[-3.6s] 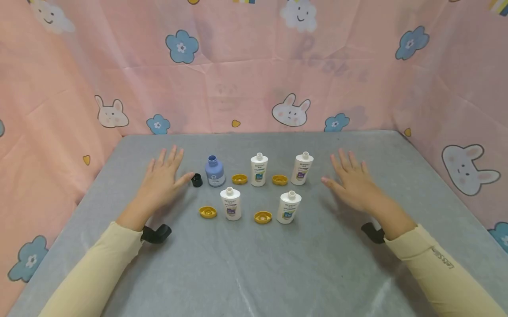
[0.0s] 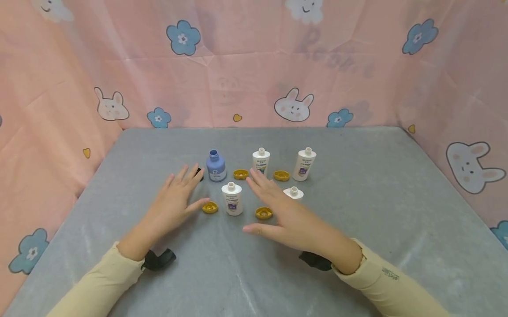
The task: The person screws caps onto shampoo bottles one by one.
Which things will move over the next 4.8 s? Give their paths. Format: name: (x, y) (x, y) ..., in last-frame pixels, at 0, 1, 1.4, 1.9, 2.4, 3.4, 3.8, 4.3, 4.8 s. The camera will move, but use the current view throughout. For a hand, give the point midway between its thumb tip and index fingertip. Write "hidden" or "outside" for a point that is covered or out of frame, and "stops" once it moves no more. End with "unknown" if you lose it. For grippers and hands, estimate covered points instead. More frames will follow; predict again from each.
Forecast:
white shampoo bottle with purple label: (233, 199) (233, 199) (233, 199) (232, 199) (235, 198) (242, 190) (242, 193) (243, 195) (244, 198)
gold oval cap: (210, 208) (210, 208) (210, 208) (209, 207) (206, 195) (213, 168) (213, 172) (218, 176) (224, 179)
left hand: (216, 185) (218, 202) (220, 205) (220, 207) (216, 197) (228, 168) (221, 174) (227, 178) (231, 182)
right hand: (253, 202) (242, 198) (239, 197) (238, 198) (240, 195) (244, 186) (245, 190) stops

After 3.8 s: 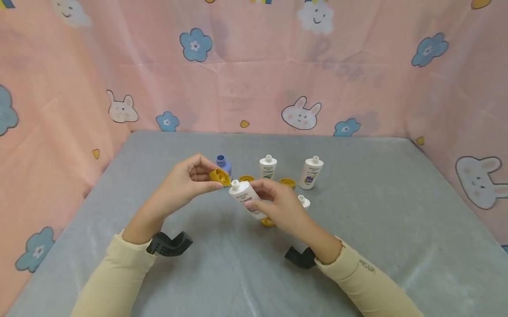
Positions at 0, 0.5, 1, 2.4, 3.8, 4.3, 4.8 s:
gold oval cap: (221, 177) (226, 181) (231, 184) (232, 185) (232, 185) (232, 188) (234, 183)
left hand: (228, 179) (235, 183) (238, 187) (241, 183) (241, 184) (240, 188) (240, 180)

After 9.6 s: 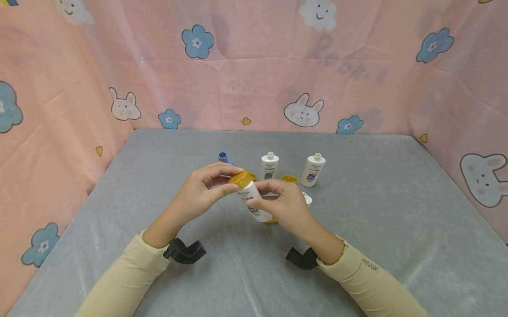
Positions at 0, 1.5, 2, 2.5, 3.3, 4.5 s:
white shampoo bottle with purple label: (255, 202) (252, 204) (248, 196) (235, 196) (230, 201) (229, 201)
gold oval cap: (240, 180) (240, 181) (237, 173) (229, 178) (226, 184) (229, 188)
left hand: (248, 181) (246, 180) (244, 179) (236, 183) (234, 188) (232, 189)
right hand: (255, 196) (254, 196) (250, 187) (239, 190) (237, 194) (243, 188)

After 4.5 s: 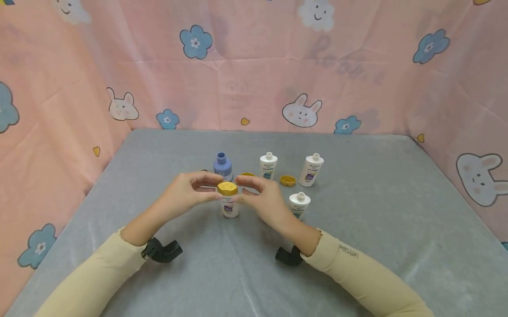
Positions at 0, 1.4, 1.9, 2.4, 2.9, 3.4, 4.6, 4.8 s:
white shampoo bottle with teal label: (298, 206) (298, 206) (298, 206) (298, 208) (302, 208) (310, 194) (318, 192) (319, 194)
gold oval cap: (270, 218) (270, 218) (270, 218) (271, 217) (271, 219) (281, 193) (281, 177) (282, 179)
left hand: (231, 189) (279, 209) (283, 213) (281, 215) (280, 217) (290, 196) (287, 177) (289, 180)
right hand: (242, 188) (307, 180) (308, 196) (303, 202) (306, 200) (312, 185) stops

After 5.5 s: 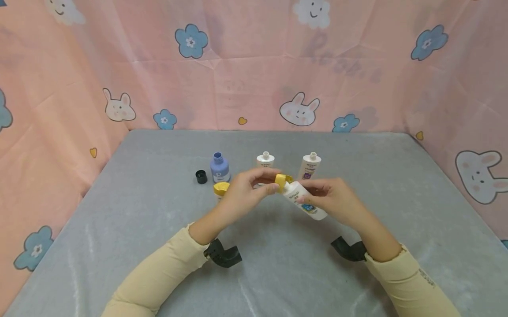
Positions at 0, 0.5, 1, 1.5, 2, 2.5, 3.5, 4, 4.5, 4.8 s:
gold oval cap: (280, 183) (283, 188) (283, 193) (284, 185) (282, 188) (284, 188) (285, 191) (285, 187) (281, 191) (283, 191)
left hand: (287, 181) (288, 186) (289, 191) (289, 182) (292, 187) (294, 186) (292, 189) (290, 185) (293, 190) (294, 188)

